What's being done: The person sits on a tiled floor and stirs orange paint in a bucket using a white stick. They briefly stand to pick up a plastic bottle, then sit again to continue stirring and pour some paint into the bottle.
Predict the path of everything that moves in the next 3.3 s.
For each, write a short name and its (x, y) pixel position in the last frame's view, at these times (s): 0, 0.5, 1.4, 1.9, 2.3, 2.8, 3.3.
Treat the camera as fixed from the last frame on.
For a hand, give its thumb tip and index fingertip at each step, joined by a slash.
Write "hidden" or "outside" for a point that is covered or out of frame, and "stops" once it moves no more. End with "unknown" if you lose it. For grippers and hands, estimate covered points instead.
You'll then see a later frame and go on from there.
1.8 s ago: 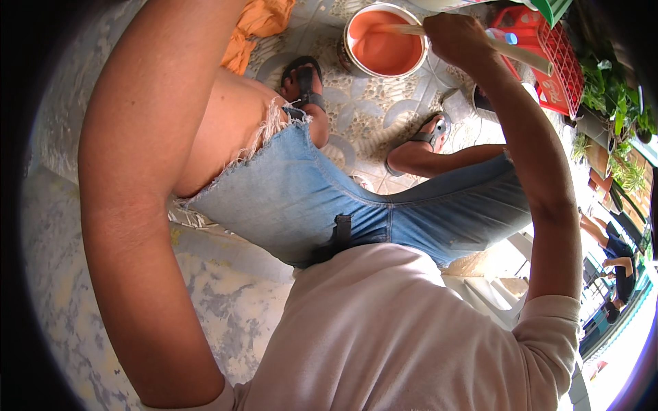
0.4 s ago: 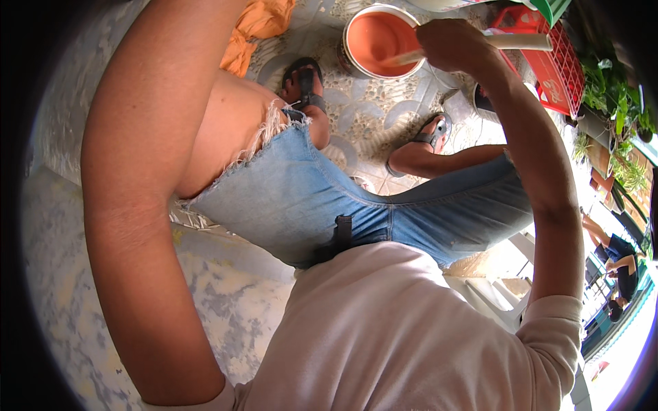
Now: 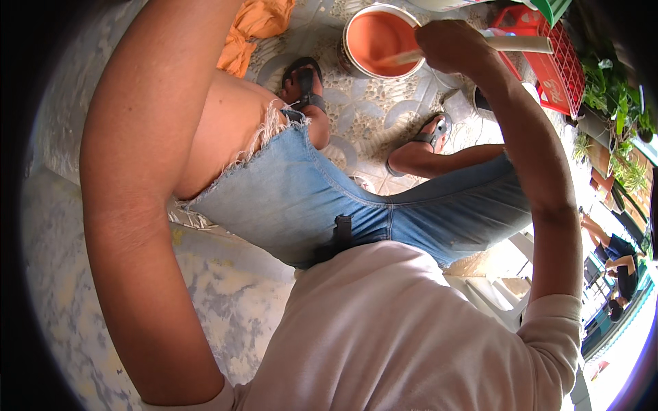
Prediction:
white stirring stick (plastic pipe): (468, 45) (462, 34) (479, 42) (507, 44) (507, 44) (507, 44) hidden
right hand: (434, 44)/(435, 41) (429, 34)/(432, 32) (425, 40)/(429, 42) (388, 41)/(377, 29) (532, 167)/(529, 159) (505, 325)/(497, 326) (542, 324)/(534, 324)

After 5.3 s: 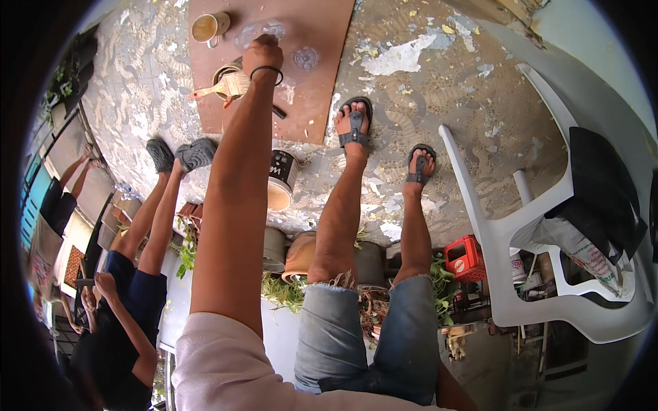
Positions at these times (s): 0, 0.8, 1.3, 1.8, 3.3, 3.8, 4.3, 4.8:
clear cut-off plastic bottle: (305, 59) (313, 65) (311, 68) (327, 94) (515, 382) (523, 359) (568, 333) (582, 312)
left hand: (276, 38)/(272, 37) (307, 67)/(313, 55) (322, 74)/(320, 61) (303, 74)/(300, 75) outside/(541, 403) (521, 388)/(538, 370) (570, 361)/(574, 336) (579, 328)/(584, 319)
right hand: (416, 153)/(417, 154) (417, 147)/(418, 148) (416, 148)/(418, 149) (422, 280)/(422, 278) (523, 402)/(530, 390) (534, 370)/(532, 368) (545, 335)/(544, 331) (561, 319)/(559, 316)

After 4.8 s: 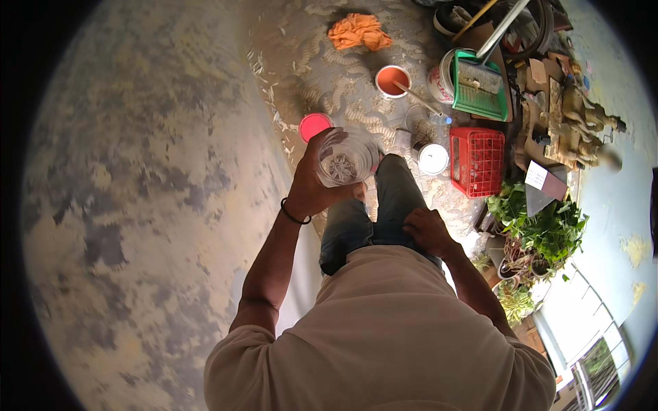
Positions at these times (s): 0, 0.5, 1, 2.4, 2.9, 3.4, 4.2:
white stirring stick (plastic pipe): (419, 100) (419, 100) (419, 100) (404, 84) (410, 82) stops
clear cut-off plastic bottle: (345, 159) (334, 85) (345, 44) (372, 58) stops
left hand: (360, 189)/(334, 128) (328, 69)/(330, 51) (357, 46)/(359, 24) (351, 66)/(342, 58) (404, 5)/(405, 1) unknown
right hand: (405, 228)/(407, 224) (383, 169)/(393, 179) (347, 134)/(353, 151) (391, 76)/(393, 77) (395, 77)/(396, 79) (401, 75)/(402, 78) (400, 78)/(401, 80)

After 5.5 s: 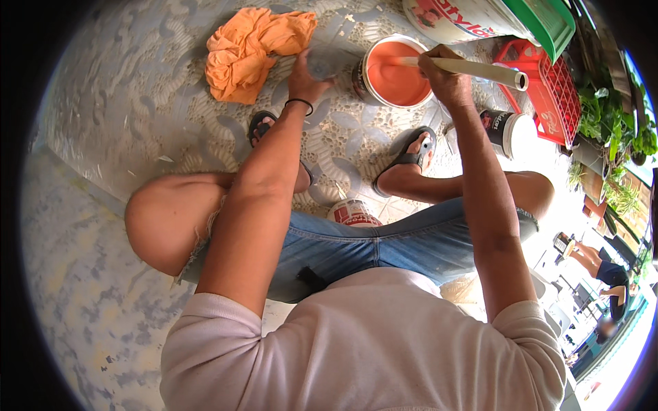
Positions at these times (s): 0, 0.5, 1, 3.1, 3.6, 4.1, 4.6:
white stirring stick (plastic pipe): (458, 67) (459, 56) (456, 57) (462, 54) (455, 53) (455, 54) (466, 53)
clear cut-off plastic bottle: (323, 64) (327, 63) (330, 62) (336, 65) stops
left hand: (336, 79)/(312, 49) (337, 80)/(316, 49) (341, 78)/(320, 48) (346, 83)/(327, 51) stops

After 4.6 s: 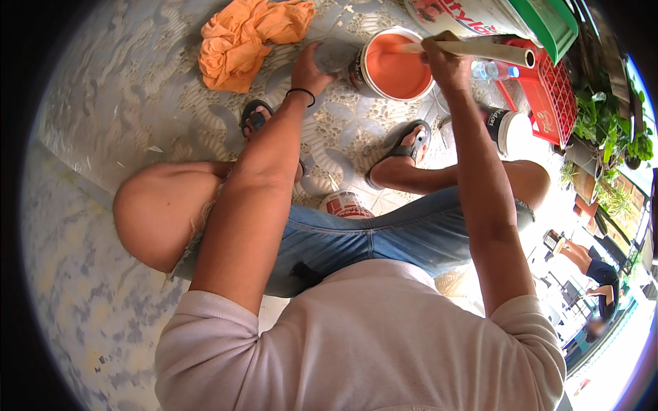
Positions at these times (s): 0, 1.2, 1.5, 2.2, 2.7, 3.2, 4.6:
right hand: (424, 42)/(426, 46) (431, 52)/(432, 55) (424, 44)/(424, 48) (418, 47)/(417, 51) (423, 44)/(424, 48) (426, 55)/(428, 59) (426, 44)/(427, 47)

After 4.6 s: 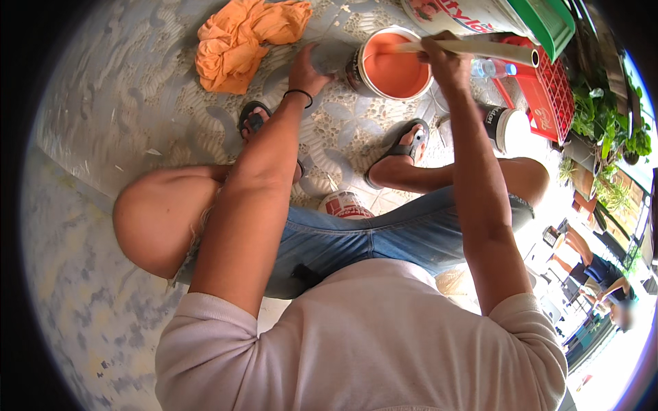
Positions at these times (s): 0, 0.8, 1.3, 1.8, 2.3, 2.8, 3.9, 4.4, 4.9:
white stirring stick (plastic pipe): (466, 47) (469, 51) (466, 60) (453, 45) (467, 46) (469, 56) (475, 62) (452, 57) (452, 53)
right hand: (424, 42)/(424, 46) (432, 47)/(432, 49) (425, 55)/(426, 59) (412, 46)/(412, 49) (425, 41)/(425, 44) (426, 52)/(427, 58) (431, 55)/(432, 59) (412, 55)/(414, 61) (416, 47)/(418, 52)

